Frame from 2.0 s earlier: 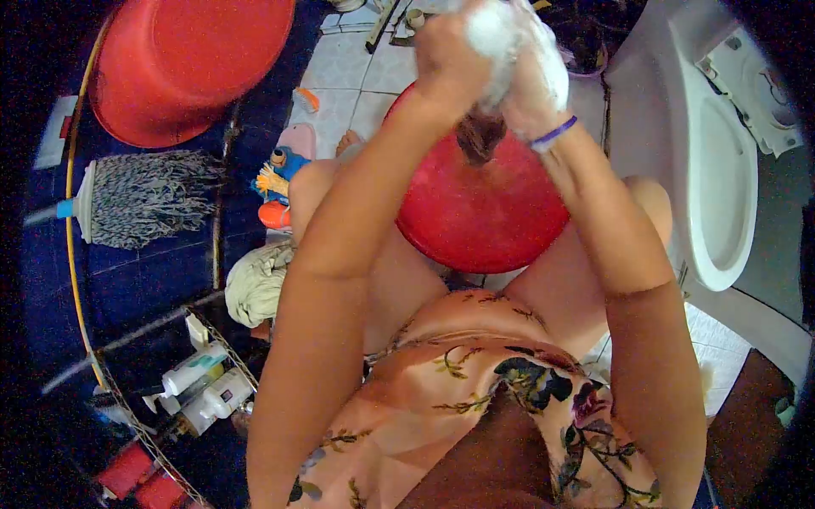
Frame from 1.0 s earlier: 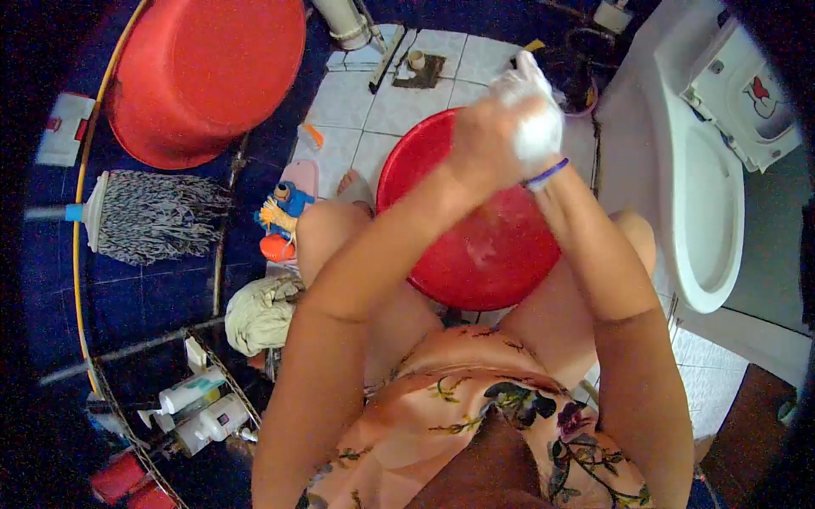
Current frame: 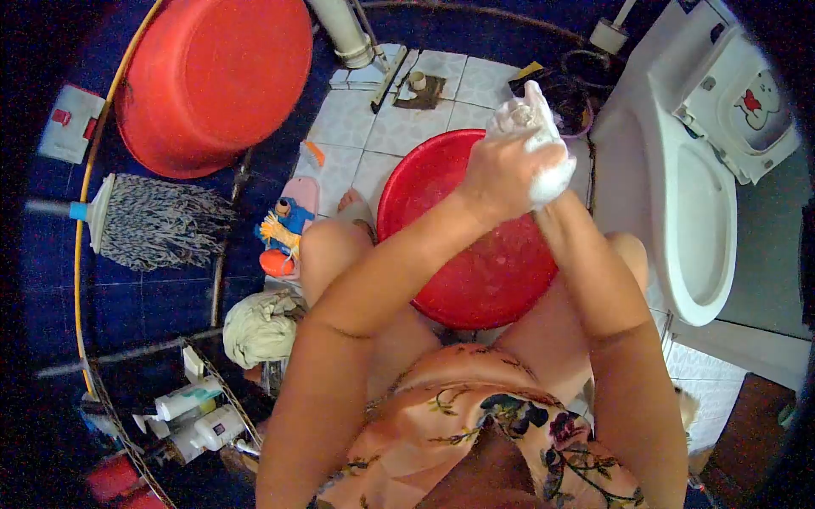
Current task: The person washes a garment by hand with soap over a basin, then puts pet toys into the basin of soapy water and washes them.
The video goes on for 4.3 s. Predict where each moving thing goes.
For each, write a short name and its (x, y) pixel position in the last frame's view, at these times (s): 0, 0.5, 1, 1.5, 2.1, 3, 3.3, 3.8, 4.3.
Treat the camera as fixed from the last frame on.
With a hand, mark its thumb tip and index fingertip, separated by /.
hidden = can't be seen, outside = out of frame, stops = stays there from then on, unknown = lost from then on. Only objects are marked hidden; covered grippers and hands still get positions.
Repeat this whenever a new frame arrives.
beige-brown underwear: (520, 121) (487, 159) (519, 124) (483, 152) (500, 127) (512, 96) (513, 105) (485, 139) (507, 98)
left hand: (532, 150)/(533, 133) (502, 116)/(497, 103) (544, 152)/(538, 139) (490, 113)/(490, 102) (495, 111)/(493, 89) (531, 135)/(533, 117) (512, 114)/(511, 99) (507, 108)/(505, 91) (526, 128)/(526, 109)
right hand: (532, 92)/(525, 115) (516, 90)/(496, 96) (533, 89)/(524, 108) (510, 95)/(489, 101) (520, 74)/(495, 87) (524, 75)/(514, 85) (520, 68)/(502, 72) (514, 70)/(499, 78) (519, 77)/(516, 100)

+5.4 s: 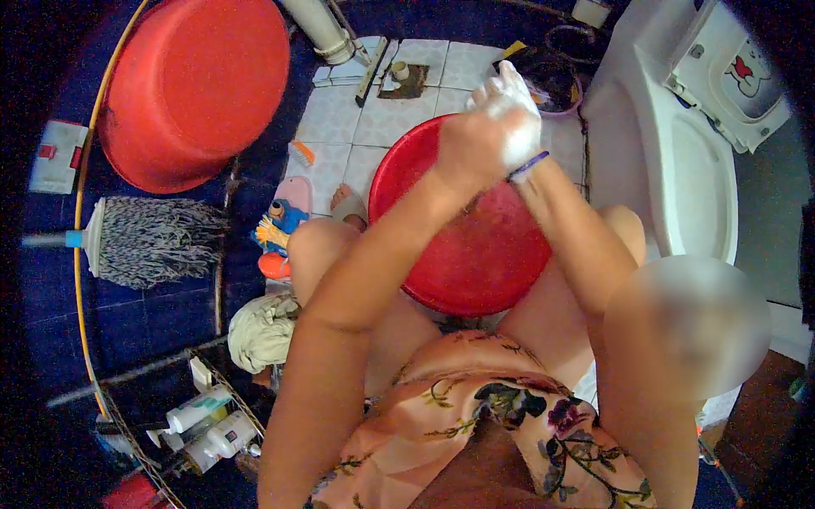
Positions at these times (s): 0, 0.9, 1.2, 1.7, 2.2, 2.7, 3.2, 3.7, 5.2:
beige-brown underwear: (497, 102) (493, 113) (470, 154) (483, 159) (478, 118) (474, 126) (438, 111) (441, 141) (460, 206)
left hand: (514, 126)/(510, 114) (498, 118)/(492, 103) (492, 113)/(483, 99) (497, 118)/(494, 102) (433, 57)/(461, 64) (464, 88)/(462, 87) (372, 39)/(393, 37) (438, 81)/(442, 82) (447, 195)/(440, 169)
right hand: (505, 70)/(494, 79) (495, 73)/(479, 83) (495, 70)/(477, 82) (503, 66)/(493, 88) (512, 40)/(491, 59) (485, 63)/(475, 57) (436, 129)/(433, 119) (444, 103)/(433, 89) (462, 201)/(478, 168)

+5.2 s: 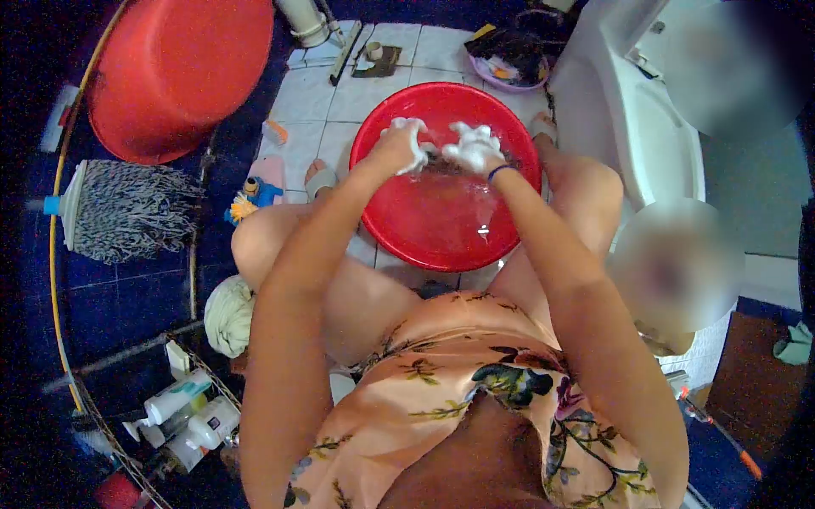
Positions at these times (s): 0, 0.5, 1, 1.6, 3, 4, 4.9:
beige-brown underwear: (439, 159) (447, 166) (462, 164) (464, 154) (443, 152) (466, 183) (480, 173)
left hand: (427, 149)/(419, 126) (424, 184)/(430, 169) (460, 153)/(465, 147) (427, 145)/(430, 134) (425, 144)/(416, 137) (476, 159)/(470, 157) (480, 173)/(470, 165)
right hand: (442, 152)/(456, 125) (444, 180)/(442, 157) (468, 147)/(462, 151) (490, 140)/(485, 131) (469, 142)/(468, 131) (467, 151)/(455, 151) (470, 157)/(451, 161)

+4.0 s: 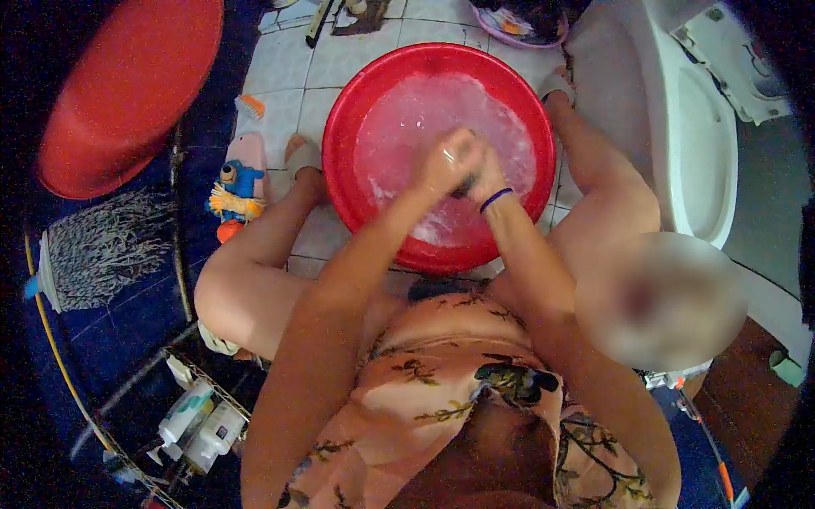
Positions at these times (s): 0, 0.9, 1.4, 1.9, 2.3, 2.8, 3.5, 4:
beige-brown underwear: (467, 178) (485, 160) (443, 138) (449, 140) (443, 159) (432, 145) (460, 170) (446, 149)
left hand: (480, 151)/(473, 147) (485, 168)/(473, 154) (424, 155)/(423, 128) (466, 157)/(460, 147) (423, 133)/(414, 132) (414, 149)/(415, 130) (451, 144)/(440, 141) (422, 157)/(421, 137)
right hand: (470, 137)/(455, 135) (474, 136)/(451, 140) (451, 159)/(454, 132) (472, 130)/(446, 138) (463, 137)/(452, 132) (449, 173)/(453, 163) (468, 141)/(453, 144) (465, 139)/(463, 149)

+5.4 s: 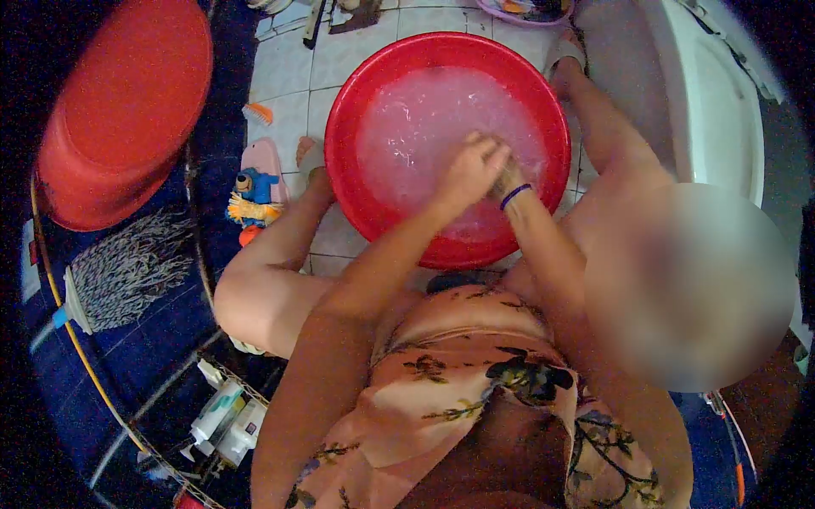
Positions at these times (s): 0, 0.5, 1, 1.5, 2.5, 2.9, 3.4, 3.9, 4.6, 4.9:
beige-brown underwear: (499, 172) (458, 145) (480, 176) (471, 134) (455, 149) (433, 199) (436, 198) (434, 173) (452, 160) (461, 155)
left hand: (504, 156)/(494, 153) (426, 137)/(412, 125) (491, 146)/(481, 148) (450, 138)/(439, 122) (431, 117)/(448, 139) (403, 190)/(403, 182) (410, 174)/(423, 167) (382, 145)/(401, 140) (413, 136)/(424, 133) (421, 140)/(406, 127)
right hand: (490, 133)/(468, 138) (488, 132)/(487, 130) (493, 131)/(477, 133) (496, 127)/(493, 130) (468, 151)/(460, 124) (464, 175)/(466, 160) (504, 155)/(482, 160) (503, 165)/(491, 132) (495, 120)/(495, 125) (494, 136)/(505, 128)

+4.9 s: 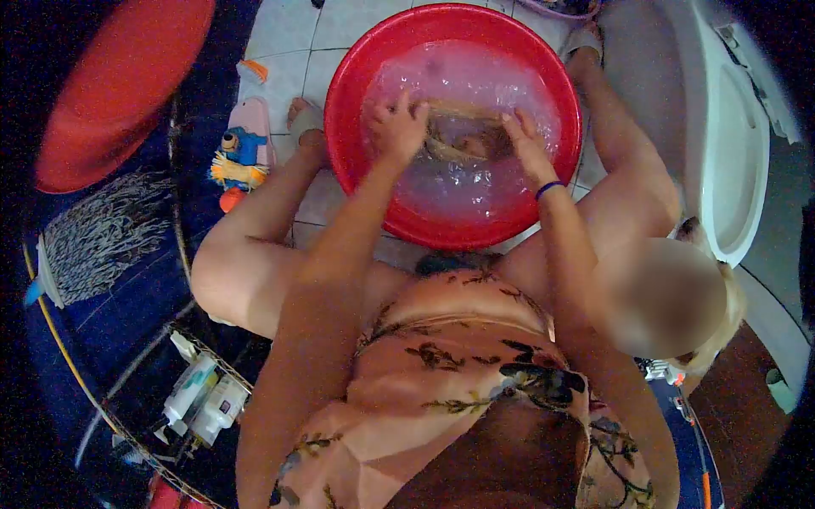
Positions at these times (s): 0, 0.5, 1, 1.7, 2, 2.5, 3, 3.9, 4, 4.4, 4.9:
beige-brown underwear: (465, 132) (497, 131) (476, 118) (440, 125) (453, 152) (521, 296) (711, 92) hidden (714, 32) (695, 25) (749, 172)
left hand: (424, 111)/(410, 96) (550, 157)/(535, 153) (453, 131)/(462, 103) (412, 92)/(431, 87) (425, 106)/(411, 62) (529, 222)/(555, 140) (541, 10)/(521, 34) outside outside (403, 7)/(434, 9) (94, 294)/(89, 267)
right hand: (504, 117)/(514, 111) (521, 125)/(498, 111) (483, 145)/(486, 109) (452, 122)/(444, 101) (484, 131)/(466, 79) (536, 28)/(446, 32) (507, 15)/(489, 25) unknown

